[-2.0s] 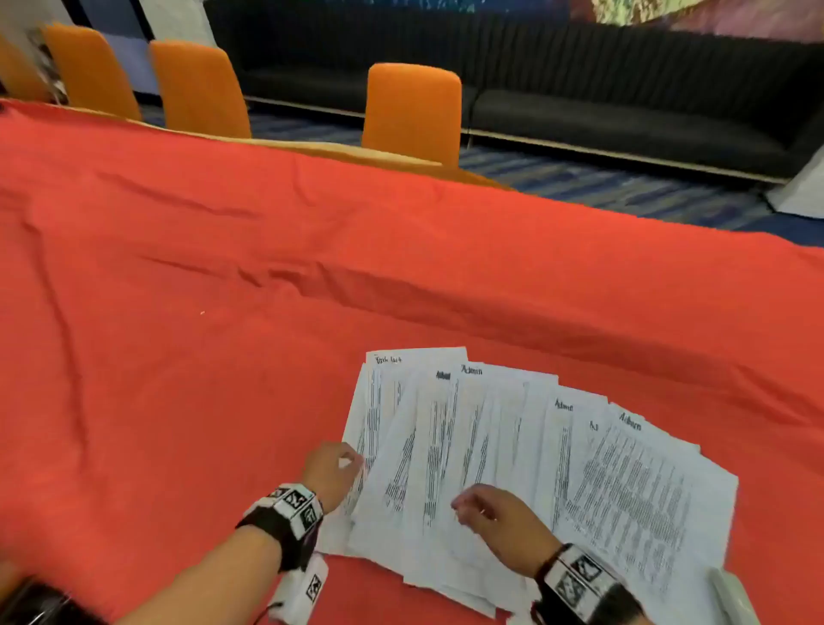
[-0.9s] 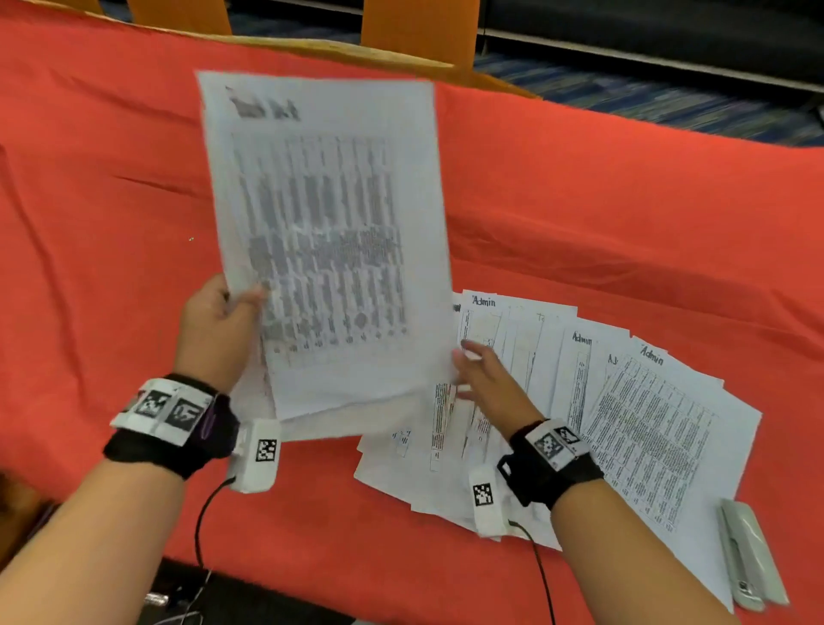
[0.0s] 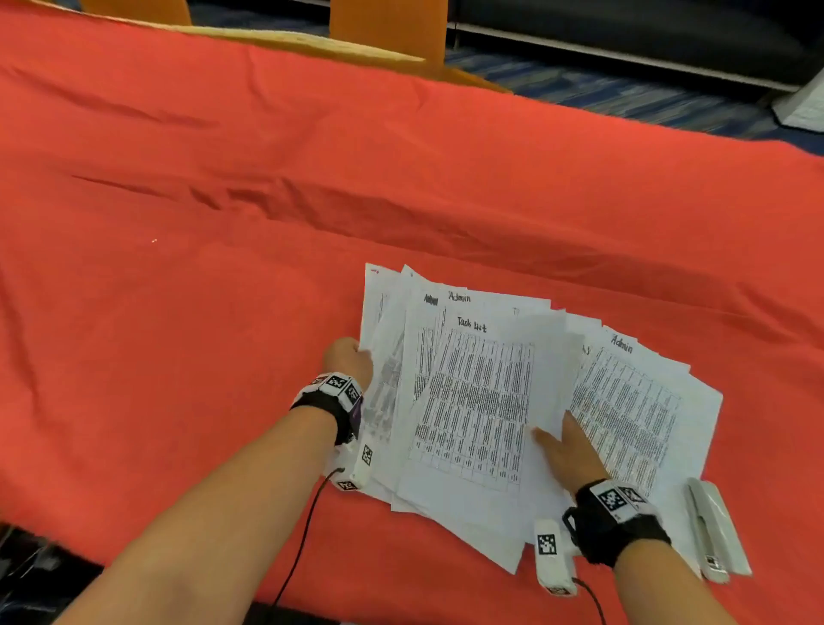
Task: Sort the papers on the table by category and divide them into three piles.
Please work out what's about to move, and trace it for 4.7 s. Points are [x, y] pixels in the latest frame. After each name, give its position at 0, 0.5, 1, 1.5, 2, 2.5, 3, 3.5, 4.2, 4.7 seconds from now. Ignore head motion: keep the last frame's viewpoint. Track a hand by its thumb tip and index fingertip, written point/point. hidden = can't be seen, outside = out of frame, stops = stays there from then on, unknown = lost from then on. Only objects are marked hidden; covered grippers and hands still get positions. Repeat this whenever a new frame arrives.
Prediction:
bunch of printed sheets headed Task List: [479, 415] [497, 376] [499, 392] [459, 475] [460, 454] [491, 442] [531, 301] [541, 350] [571, 429] [535, 427]
stack of printed sheets headed I.T: hidden hidden hidden hidden hidden hidden hidden hidden [423, 394] [402, 298]
left hand: [359, 355]/[358, 362] [290, 250]/[294, 247] [308, 305]/[316, 305] [346, 394]/[341, 396] [383, 399]/[387, 387] [428, 375]/[408, 366] [456, 315]/[450, 301] [478, 348]/[468, 332] [414, 392]/[417, 394] [322, 297]/[330, 288]
right hand: [535, 424]/[539, 408] [548, 398]/[552, 387] [519, 415]/[515, 407] [561, 423]/[520, 421] [531, 425]/[527, 424] [531, 412]/[539, 398] [566, 364]/[572, 342] [557, 380]/[561, 361] [605, 454]/[610, 439] [579, 461]/[582, 440]

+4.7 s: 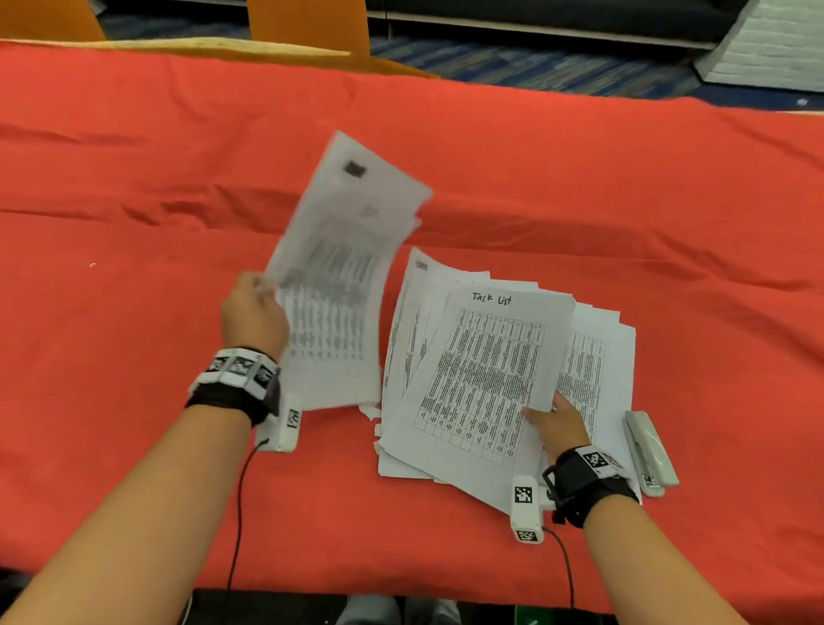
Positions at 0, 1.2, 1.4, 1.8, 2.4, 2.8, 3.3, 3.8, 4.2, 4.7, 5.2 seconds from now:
stack of printed sheets headed I.T: [337, 283] [508, 390] [504, 394] [495, 395] [491, 396] [451, 385] [477, 282] [464, 312] [459, 315] [457, 319] [463, 316]
left hand: [257, 292]/[265, 284] [392, 374]/[380, 359] [397, 361]/[385, 356] [371, 332]/[377, 338] [283, 276]/[286, 280] [374, 369]/[379, 366] [388, 317]/[400, 296] [408, 291]/[401, 267] [403, 290]/[396, 267] [370, 251]/[379, 254] [380, 242]/[386, 241]
right hand: [525, 411]/[526, 392] [558, 414]/[559, 380] [554, 416]/[555, 387] [546, 413]/[546, 382] [546, 400]/[540, 372] [522, 386]/[509, 367] [533, 330]/[534, 296] [517, 302]/[515, 279] [502, 307]/[506, 290] [488, 322]/[493, 296] [501, 304]/[506, 293]

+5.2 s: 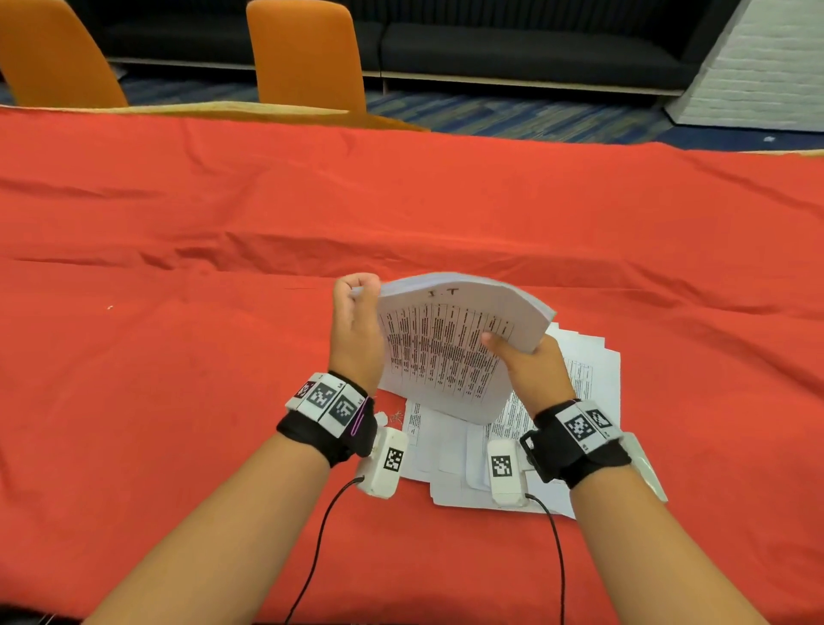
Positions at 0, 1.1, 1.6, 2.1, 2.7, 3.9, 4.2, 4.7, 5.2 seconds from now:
stack of printed sheets headed I.T: [448, 343] [450, 325] [240, 360] [216, 407] stops
bunch of printed sheets headed Admin: [573, 393] [573, 393] [573, 393] [573, 393] [573, 393] [501, 352] [411, 372] [407, 396] [407, 381]
left hand: [376, 282]/[381, 281] [389, 365]/[389, 350] [193, 393]/[184, 394] [288, 386]/[275, 367] [474, 431]/[476, 424] [403, 364]/[401, 361] [335, 389]/[326, 392] [337, 410]/[331, 425] [357, 390]/[359, 393]
right hand: [485, 333]/[488, 322] [462, 378]/[471, 364] [452, 419]/[467, 404] [489, 430]/[510, 416] [488, 440]/[513, 434] [566, 437]/[579, 426] [564, 439]/[585, 423] [565, 416]/[564, 410] [543, 381]/[544, 365]

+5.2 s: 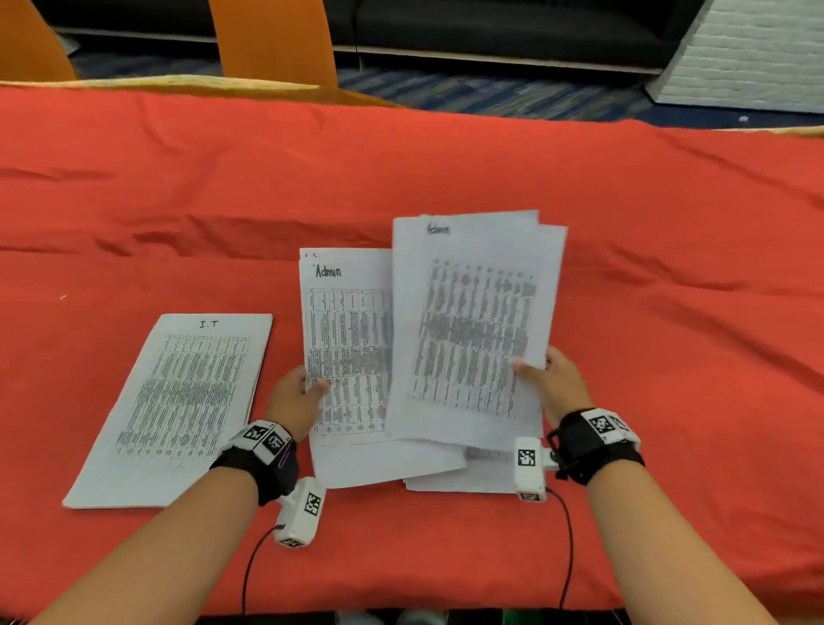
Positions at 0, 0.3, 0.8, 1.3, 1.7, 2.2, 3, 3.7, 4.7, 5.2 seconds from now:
bunch of printed sheets headed Admin: [358, 367] [428, 366] [370, 384] [309, 369] [308, 366] [305, 366] [343, 342] hidden hidden hidden
stack of printed sheets headed Task List: [470, 474] [470, 474] [470, 474] [459, 392] [474, 376] [454, 382] [438, 342] [421, 306] [415, 330] [419, 329]
left hand: [325, 378]/[327, 381] [350, 378]/[361, 383] [313, 401]/[312, 378] [255, 400]/[252, 380] [254, 396]/[251, 374] [246, 399]/[247, 373] [340, 372]/[343, 350] [361, 339]/[357, 317] [354, 296]/[327, 284] [367, 314]/[356, 301]
right hand: [514, 362]/[515, 347] [480, 380]/[490, 360] [469, 393]/[489, 381] [507, 407]/[518, 399] [515, 388]/[519, 381] [497, 394]/[507, 380] [489, 359]/[491, 344] [477, 338]/[474, 313] [461, 317]/[466, 299] [454, 337]/[461, 320]

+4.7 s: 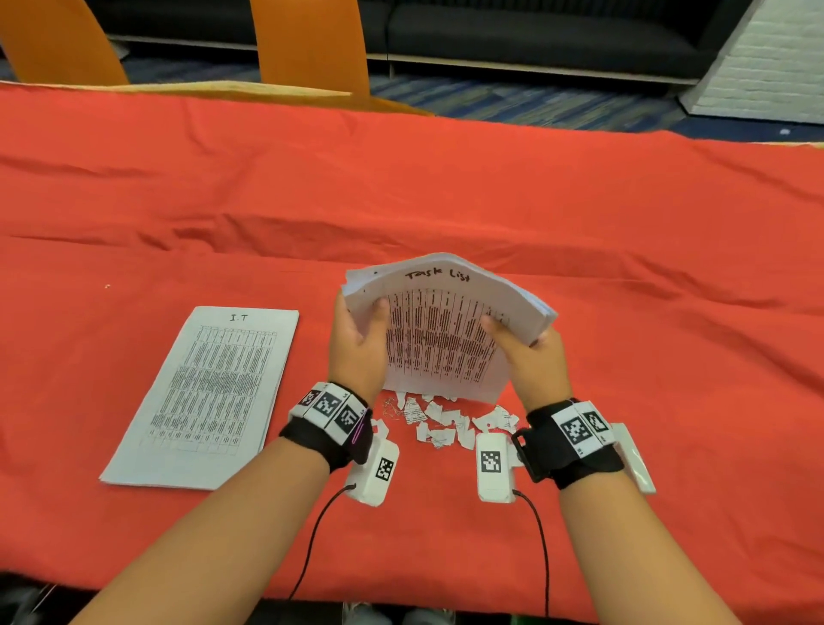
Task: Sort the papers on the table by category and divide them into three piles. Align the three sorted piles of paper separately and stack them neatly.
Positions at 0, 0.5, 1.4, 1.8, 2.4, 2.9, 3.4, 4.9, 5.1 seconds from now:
stack of printed sheets headed Task List: [442, 330] [443, 329] [397, 286] [224, 350] [216, 395] [322, 322] [445, 353] [434, 359] [424, 369]
left hand: [383, 294]/[356, 283] [393, 313]/[383, 300] [323, 314]/[322, 301] [161, 350]/[161, 337] [163, 388]/[166, 386] [258, 321]/[265, 316] [373, 373]/[373, 343] [336, 356]/[337, 344] [347, 368]/[337, 349]
right hand: [485, 320]/[491, 303] [477, 340]/[484, 323] [447, 327]/[440, 308] [271, 367]/[280, 354] [255, 398]/[264, 394] [363, 355]/[368, 340] [492, 386]/[487, 360] [514, 380]/[515, 367] [502, 395]/[506, 372]

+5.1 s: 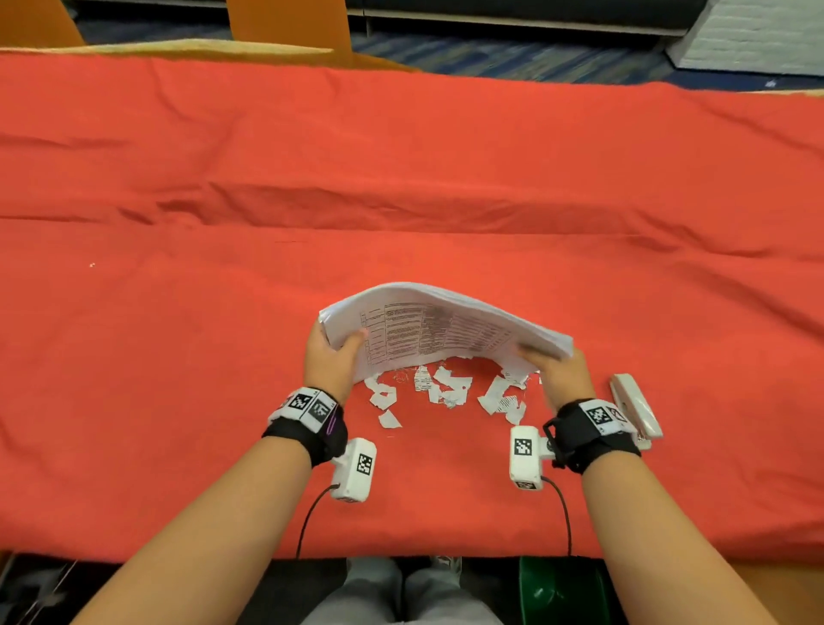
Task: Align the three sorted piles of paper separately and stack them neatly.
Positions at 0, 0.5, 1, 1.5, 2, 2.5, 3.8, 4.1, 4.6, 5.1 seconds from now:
stack of printed sheets headed Task List: [438, 329] [441, 327] [448, 335] [453, 329] [448, 321] [452, 323] [468, 301] [451, 372] [469, 383] [482, 314]
left hand: [360, 331]/[349, 313] [357, 307]/[346, 312] [347, 298]/[345, 319] [350, 298]/[348, 323] [375, 311]/[350, 308] [355, 330]/[358, 317] [370, 279]/[373, 268] [387, 314]/[390, 311] [429, 303]/[423, 302] [410, 243]/[414, 239]
right hand: [516, 350]/[520, 327] [528, 332]/[533, 315] [549, 287]/[562, 299] [555, 276]/[566, 287] [511, 314]/[538, 288] [516, 321]/[530, 305] [558, 309]/[554, 289] [540, 386]/[538, 371] [470, 307]/[472, 305] [536, 277]/[535, 261]

